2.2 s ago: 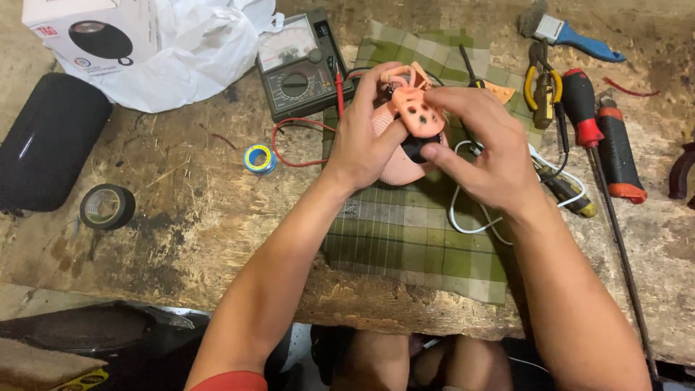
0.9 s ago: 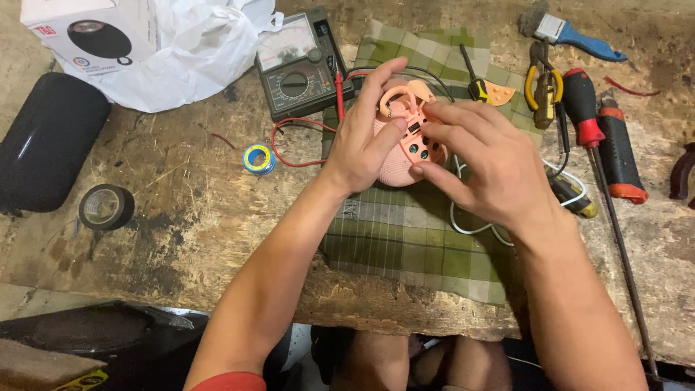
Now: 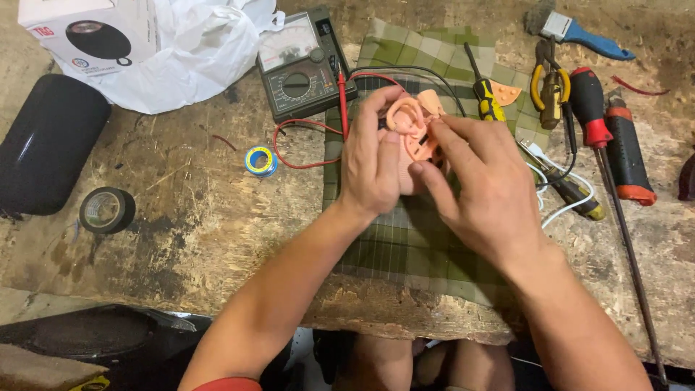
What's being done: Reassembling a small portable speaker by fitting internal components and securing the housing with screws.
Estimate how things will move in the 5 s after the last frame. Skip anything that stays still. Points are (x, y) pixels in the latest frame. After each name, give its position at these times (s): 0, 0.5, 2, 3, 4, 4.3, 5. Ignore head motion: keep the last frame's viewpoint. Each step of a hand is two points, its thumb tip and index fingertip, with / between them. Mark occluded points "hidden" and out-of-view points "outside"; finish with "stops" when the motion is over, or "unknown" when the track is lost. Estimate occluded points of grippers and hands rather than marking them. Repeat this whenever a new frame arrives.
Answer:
round pink speaker: (406, 154) (415, 156) (407, 144) (406, 118) (402, 112) (401, 112) (402, 119)
pink button panel with loop: (421, 139) (432, 139) (416, 138) (415, 124) (393, 150) (393, 151) (388, 128)
black multimeter probe with lead: (570, 130) (570, 130) (570, 130) (548, 90) (428, 124) (433, 118) (508, 70)
left hand: (387, 135)/(395, 94) (406, 143)/(401, 101) (406, 129)/(398, 96) (395, 107)/(385, 75) (376, 102)/(381, 74) (372, 104)/(380, 78) (344, 79)/(373, 75)
right hand: (416, 167)/(438, 124) (424, 164)/(441, 117) (421, 162)/(435, 114) (556, 88)/(556, 51) (410, 169)/(414, 145) (409, 164)/(415, 142) (495, 102)/(495, 67)

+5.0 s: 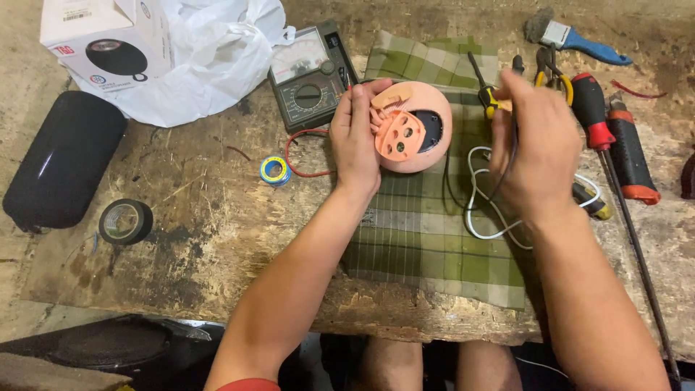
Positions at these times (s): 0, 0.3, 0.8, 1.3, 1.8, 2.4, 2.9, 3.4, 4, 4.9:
round pink speaker: (413, 126) (415, 127) (433, 124) (428, 126) (423, 122) (436, 128) (433, 129) (433, 128) (438, 128) (445, 126)
pink button panel with loop: (399, 135) (405, 139) (443, 141) (434, 153) (433, 153) (448, 182) stops
left hand: (357, 90)/(384, 85) (352, 92)/(383, 94) (411, 130)/(431, 96) (425, 128)/(422, 135) (420, 135)/(428, 138) (437, 140)/(440, 90) (437, 142)/(436, 91) (436, 139)/(435, 88) (439, 138)/(441, 89) (442, 145)/(447, 92)
right hand: (504, 109)/(504, 76) (465, 136)/(462, 123) (440, 140)/(452, 124) (431, 146)/(440, 131) (480, 123)/(449, 119) (446, 147)/(465, 137) (465, 143)/(476, 148) (467, 140)/(476, 146) (464, 143)/(480, 147) (480, 136)/(474, 145)

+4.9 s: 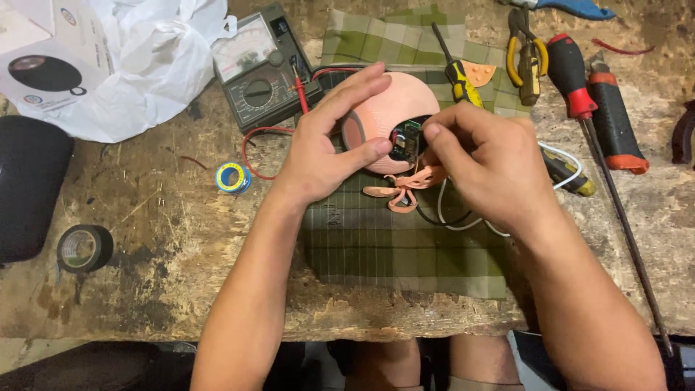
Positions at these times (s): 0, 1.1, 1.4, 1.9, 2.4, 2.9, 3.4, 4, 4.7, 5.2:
round pink speaker: (391, 122) (377, 119) (376, 119) (381, 120) (380, 121) (377, 120) (378, 119) (378, 119) (374, 121) (381, 123)
pink button panel with loop: (421, 178) (404, 155) (401, 160) (398, 120) (395, 120) (386, 124) (387, 121) (381, 124) (378, 127) (391, 132)
small green circuit board: (408, 138) (388, 122) (388, 121) hidden hidden hidden hidden hidden hidden hidden
left hand: (390, 144)/(388, 83) (364, 124)/(358, 74) (379, 123)/(356, 76) (338, 103)/(362, 67) (381, 153)/(373, 104) (371, 139)/(376, 102) (365, 130)/(371, 109) (373, 147)/(379, 105) (362, 139)/(361, 82) (370, 146)/(366, 80)
right hand: (433, 128)/(428, 138) (414, 151)/(409, 119) (415, 152)/(419, 146) (424, 109)/(422, 111) (420, 112)/(423, 125) (397, 137)/(396, 96) (394, 145)/(402, 100) (412, 126)/(408, 79) (403, 130)/(405, 81) (392, 135)/(409, 78)

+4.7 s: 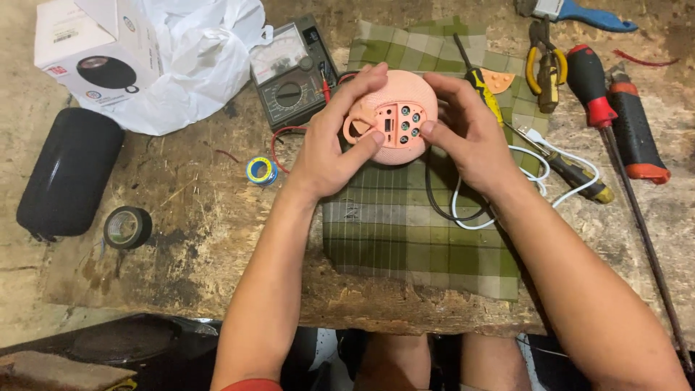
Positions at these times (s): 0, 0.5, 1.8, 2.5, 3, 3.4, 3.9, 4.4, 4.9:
round pink speaker: (394, 117) (401, 120) (404, 118) (407, 118) (416, 113) (411, 115) (411, 118) (390, 106) (395, 107)
pink button panel with loop: (397, 124) (409, 129) (410, 123) (414, 125) (430, 135) (422, 143) (421, 153) (426, 133) (426, 141)
left hand: (383, 131)/(384, 81) (390, 141)/(388, 80) (408, 148)/(384, 67) (400, 141)/(383, 66) (420, 137)/(362, 54) (419, 139)/(376, 65) (416, 151)/(376, 69) (408, 134)/(364, 63) (409, 134)/(371, 66)
right hand: (420, 127)/(424, 83) (410, 131)/(429, 80) (439, 110)/(443, 80) (434, 113)/(446, 91) (459, 104)/(459, 80) (443, 118)/(442, 71) (440, 136)/(454, 78) (424, 136)/(434, 131) (423, 127)/(434, 75)

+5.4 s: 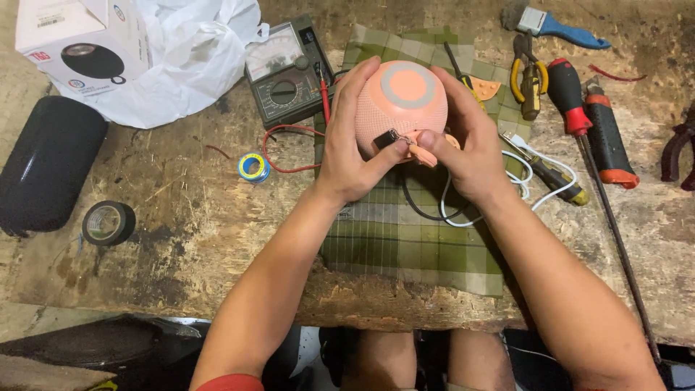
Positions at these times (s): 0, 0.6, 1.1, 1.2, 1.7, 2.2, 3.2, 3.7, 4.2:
round pink speaker: (401, 109) (401, 105) (405, 112) (405, 111) (397, 118) (399, 119) (391, 122) (382, 127) (382, 127)
pink button panel with loop: (421, 152) (407, 141) (409, 127) (410, 126) (396, 127) (401, 128) (387, 132) (393, 136) (393, 136)
yellow and black screwdriver: (467, 85) (467, 85) (467, 85) (467, 85) (467, 85) (461, 94) (493, 72) (391, 170) (473, 132)
left hand: (406, 138)/(374, 66) (391, 122)/(370, 58) (403, 120)/(378, 65) (403, 116)/(379, 63) (365, 88)/(366, 71) (368, 94)/(366, 76) (377, 119)/(351, 68) (173, 160)/(170, 141) (174, 193)/(177, 185)
right hand: (420, 134)/(433, 72) (448, 140)/(449, 57) (431, 113)/(443, 66) (432, 112)/(443, 65) (465, 94)/(436, 75) (468, 84)/(468, 78) (522, 78)/(510, 67) (418, 160)/(418, 125) (479, 126)/(478, 97)

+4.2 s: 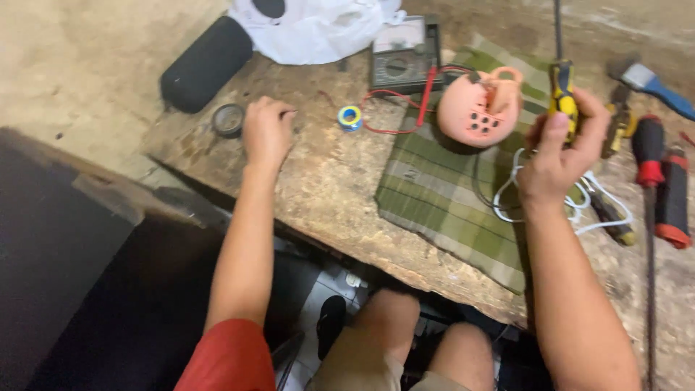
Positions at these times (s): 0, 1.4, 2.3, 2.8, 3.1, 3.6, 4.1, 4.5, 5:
round pink speaker: (478, 110) (478, 110) (478, 110) (490, 101) (497, 85) stops
pink button panel with loop: (485, 115) (485, 115) (485, 115) (490, 106) (507, 74) (502, 75) (508, 75) stops
yellow and black screwdriver: (561, 93) (530, 92) (579, 89) (685, 91) outside (657, 1) (655, 4) (640, 6) outside
left hand: (290, 112)/(293, 108) (448, 76)/(450, 55) (454, 79)/(459, 45) (477, 139)/(497, 56) (500, 122)/(496, 42) (503, 110)/(493, 44) (515, 109)/(499, 44) stops
right hand: (562, 114)/(569, 96) (555, 120)/(578, 113) (558, 108)/(578, 104) (625, 99)/(663, 101) (637, 43)/(683, 39) (598, 25)/(645, 17) (587, 32)/(628, 17) (572, 36)/(605, 19) (521, 2)/outside

